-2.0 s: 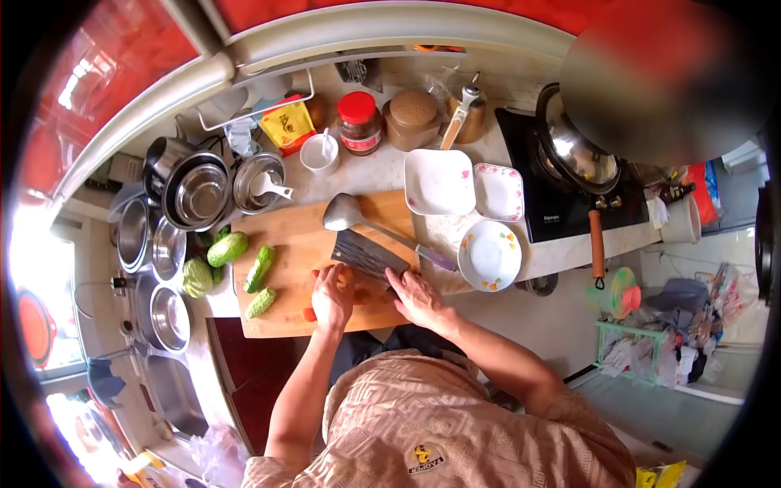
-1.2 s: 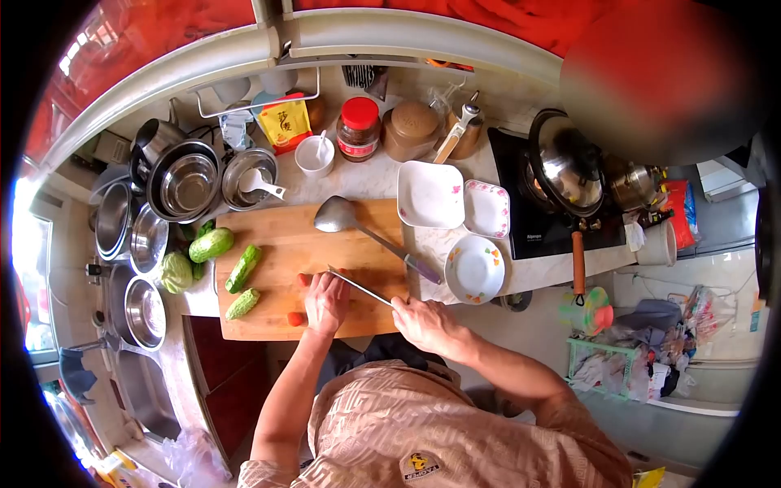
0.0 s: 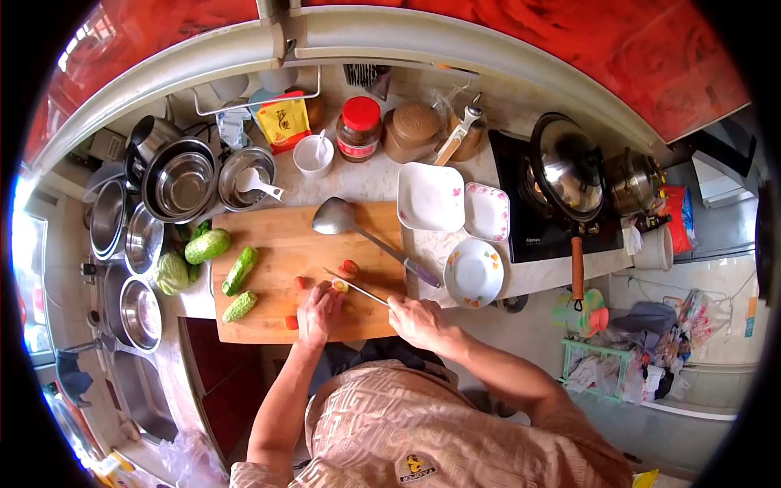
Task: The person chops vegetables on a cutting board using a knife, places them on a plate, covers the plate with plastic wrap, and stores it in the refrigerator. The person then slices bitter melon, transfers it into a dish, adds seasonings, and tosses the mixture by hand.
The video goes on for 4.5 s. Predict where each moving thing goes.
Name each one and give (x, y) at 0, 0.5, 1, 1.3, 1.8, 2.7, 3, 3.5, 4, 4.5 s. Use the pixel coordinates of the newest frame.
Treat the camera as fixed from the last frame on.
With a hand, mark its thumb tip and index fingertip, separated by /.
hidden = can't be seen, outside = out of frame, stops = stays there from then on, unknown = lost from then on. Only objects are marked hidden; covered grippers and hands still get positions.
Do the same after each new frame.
steel cleaver: (360, 289) (367, 301) (364, 300) (361, 292) (353, 298) (352, 299) (360, 305) (354, 298) (356, 301) (357, 312)
red pepper pieces: (340, 284) (343, 281) (344, 280) (346, 274) stops
left hand: (339, 297)/(335, 292) (340, 298)/(341, 296) (339, 298)/(340, 294) (338, 297)/(340, 291) (340, 324)/(344, 312) (336, 312)/(340, 301) (335, 313)/(340, 302) (338, 312)/(340, 305) (337, 318)/(340, 309) (337, 319)/(340, 309)
right hand: (392, 316)/(398, 309) (409, 322)/(411, 317) (400, 323)/(406, 317) (393, 315)/(394, 308) (388, 319)/(393, 316) (389, 317)/(391, 311) (398, 320)/(402, 316) (393, 319)/(397, 314) (393, 321)/(394, 318) (390, 329)/(395, 325)

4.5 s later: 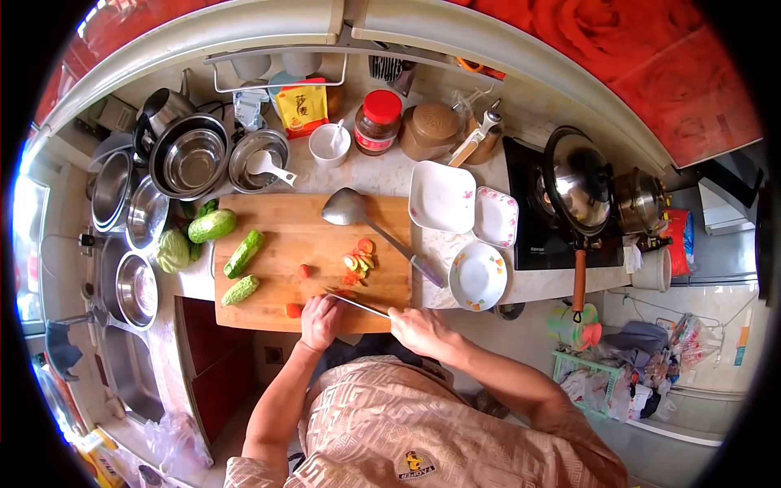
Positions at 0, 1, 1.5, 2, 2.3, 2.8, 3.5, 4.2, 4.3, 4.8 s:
steel cleaver: (361, 305) (366, 292) (358, 305) (360, 302) (356, 299) (349, 302) (355, 309) (352, 308) (346, 307) (347, 312)
red pepper chunk: (305, 271) (336, 292) (332, 290) (337, 285) (339, 284) (342, 280) hidden hidden hidden hidden
red pepper chunk: (294, 310) (294, 310) (294, 310) (294, 310) (294, 310) (286, 314) (332, 297) stops
left hand: (339, 310)/(344, 301) (339, 299)/(337, 290) (330, 299)/(330, 294) (334, 306)/(337, 297) (335, 309)/(338, 296) (302, 319)/(298, 305) (327, 308)/(326, 303) (328, 311)/(329, 305) (329, 313)/(330, 305) (324, 319)/(329, 311)
right hand: (393, 324)/(398, 321) (391, 315)/(398, 316) (396, 326)/(399, 323) (396, 317)/(400, 318) (393, 318)/(396, 318) (378, 319)/(384, 317) (396, 323)/(400, 322) (385, 321)/(392, 318) (380, 321)/(387, 319) (381, 327)/(388, 325)

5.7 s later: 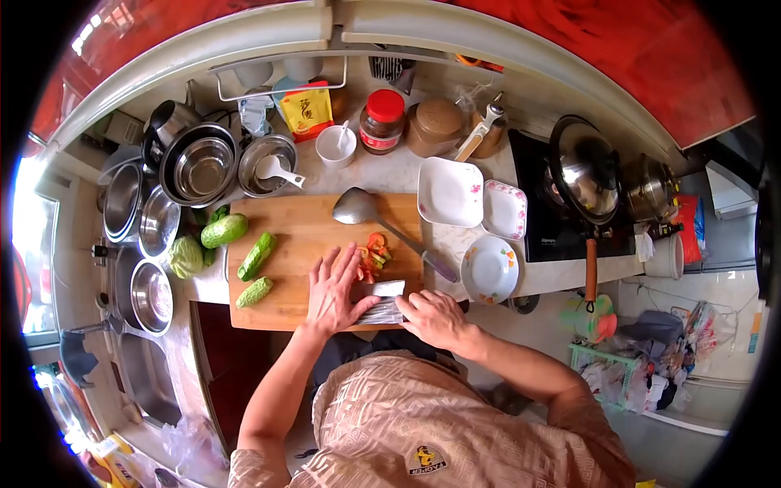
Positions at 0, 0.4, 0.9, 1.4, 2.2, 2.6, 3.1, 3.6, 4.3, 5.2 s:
steel cleaver: (378, 306) (429, 299) (404, 279) (395, 276) (422, 301) (510, 304) (526, 299) (526, 300) (533, 296) (419, 271)
red pepper pieces: (371, 259) (378, 263) (366, 274) (364, 276) (410, 267) (504, 273) (499, 275) stops
long green cucumber piece: (256, 256) (256, 256) (256, 256) (256, 256) (256, 256) (256, 256) (256, 256) (256, 256) (256, 256) (361, 284)
left hand: (376, 297)/(357, 253) (380, 255)/(380, 233) (367, 293)/(339, 257) (380, 298)/(340, 260) (427, 265)/(427, 250) (517, 278)/(518, 266) (496, 265)/(505, 257) (495, 279)/(501, 263) (474, 281)/(477, 264) (357, 295)/(365, 277)
right hand: (404, 320)/(404, 303) (450, 325)/(458, 327) (426, 302)/(426, 315) (418, 294)/(419, 302) (429, 308)/(429, 314) (511, 316)/(503, 327) (523, 327)/(520, 336) (520, 327)/(514, 336) (526, 326)/(519, 334) (435, 312)/(447, 320)

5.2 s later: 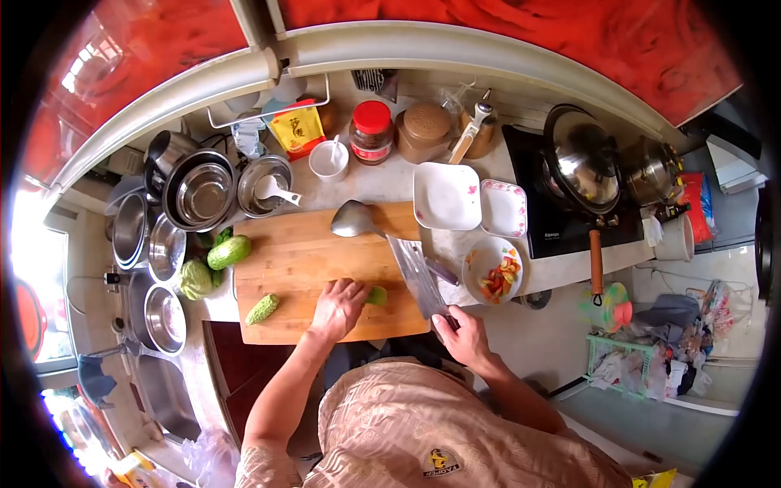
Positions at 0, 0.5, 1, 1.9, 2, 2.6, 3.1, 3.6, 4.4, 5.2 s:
steel cleaver: (417, 278) (385, 271) (355, 275) (341, 285) (343, 287) (333, 294) (426, 309) (341, 258) (349, 260) (410, 284)
long green cucumber piece: (364, 294) (343, 277) (345, 275) (341, 286) (341, 286) (341, 282) (342, 279) (352, 272) (353, 272) (360, 269)
left hand: (360, 306)/(367, 288) (339, 303)/(345, 287) (337, 285)/(336, 274) (335, 301)/(334, 289) (335, 301)/(333, 290) (331, 310)/(333, 298) (332, 305)/(333, 295) (340, 275)/(343, 268) (340, 280)/(344, 269) (358, 298)/(360, 255)
right hand: (436, 318)/(449, 325) (414, 305)/(424, 306) (392, 291)/(399, 288) (374, 300)/(376, 293) (381, 306)/(382, 299) (369, 308)/(373, 301) (459, 325)/(464, 320) (373, 274)/(379, 269) (386, 278)/(387, 273) (426, 313)/(434, 313)

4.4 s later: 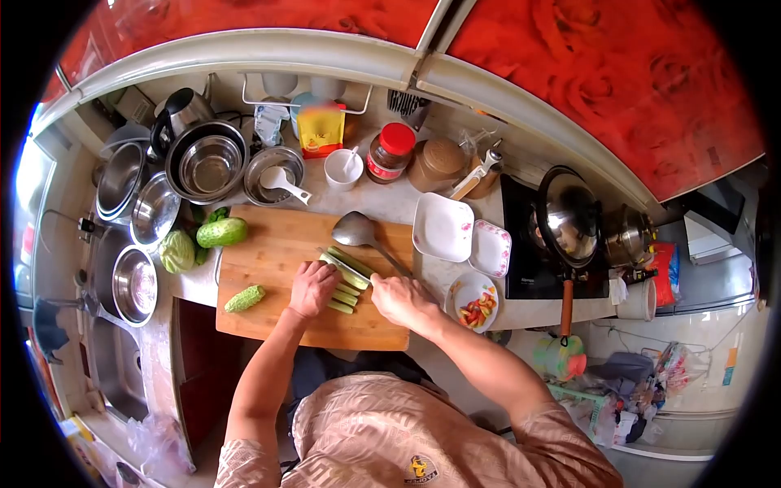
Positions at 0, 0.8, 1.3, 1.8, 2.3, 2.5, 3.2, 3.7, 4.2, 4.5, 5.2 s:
steel cleaver: (350, 267) (401, 302) (370, 290) (358, 297) (350, 295) (348, 299) (335, 306) (329, 311) (338, 311) (355, 325) (379, 310)
long green cucumber piece: (347, 281) (350, 279) (340, 292) (334, 296) (334, 294) (332, 296) (331, 295) (332, 298) (331, 296) (340, 292) (342, 296)
left hand: (333, 285)/(340, 275) (346, 306)/(357, 265) (346, 311)/(326, 272) (336, 318)/(319, 282) (332, 317)/(316, 285) (328, 325)/(306, 290) (318, 327)/(306, 304) (314, 326)/(301, 311) (301, 319)/(291, 299) (341, 312)/(324, 269) (343, 319)/(337, 275)
right hand: (384, 291)/(384, 286) (412, 331)/(418, 332) (385, 321)/(393, 321) (377, 330)/(386, 328) (374, 326)/(381, 324) (373, 332)/(381, 329) (362, 335)/(369, 333) (355, 337)/(361, 332) (370, 337)/(370, 323) (380, 345)/(377, 327) (396, 334)/(395, 347)

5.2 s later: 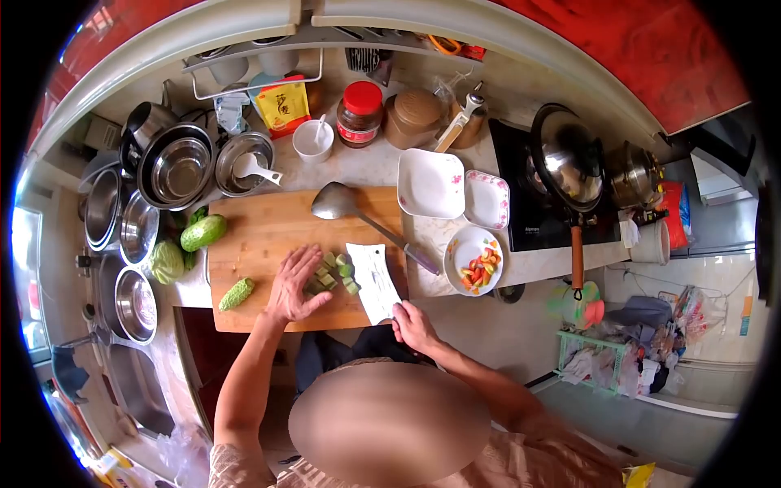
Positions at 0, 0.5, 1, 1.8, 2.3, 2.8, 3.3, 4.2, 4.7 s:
steel cleaver: (373, 283) (357, 275) (349, 292) (498, 277) (436, 281) (376, 283) (351, 271) (503, 297) (471, 283)
long green cucumber piece: (332, 273) (331, 261) (322, 262) (463, 257) (470, 256) stops
left hand: (333, 299)/(321, 253) (350, 281)/(332, 238) (344, 259)/(340, 245) (492, 253)/(495, 248) (341, 284)/(325, 253) (332, 265)/(334, 238) (329, 258)/(309, 239) (486, 262)/(491, 246) (417, 286)/(426, 263)
right hand: (394, 306)/(395, 320) (371, 294)/(380, 301) (359, 302)/(361, 307) (491, 300)/(488, 309) (451, 319)/(451, 329) (394, 308)/(398, 320) (368, 289)/(375, 296) (498, 325)/(491, 334) (483, 326)/(486, 338)

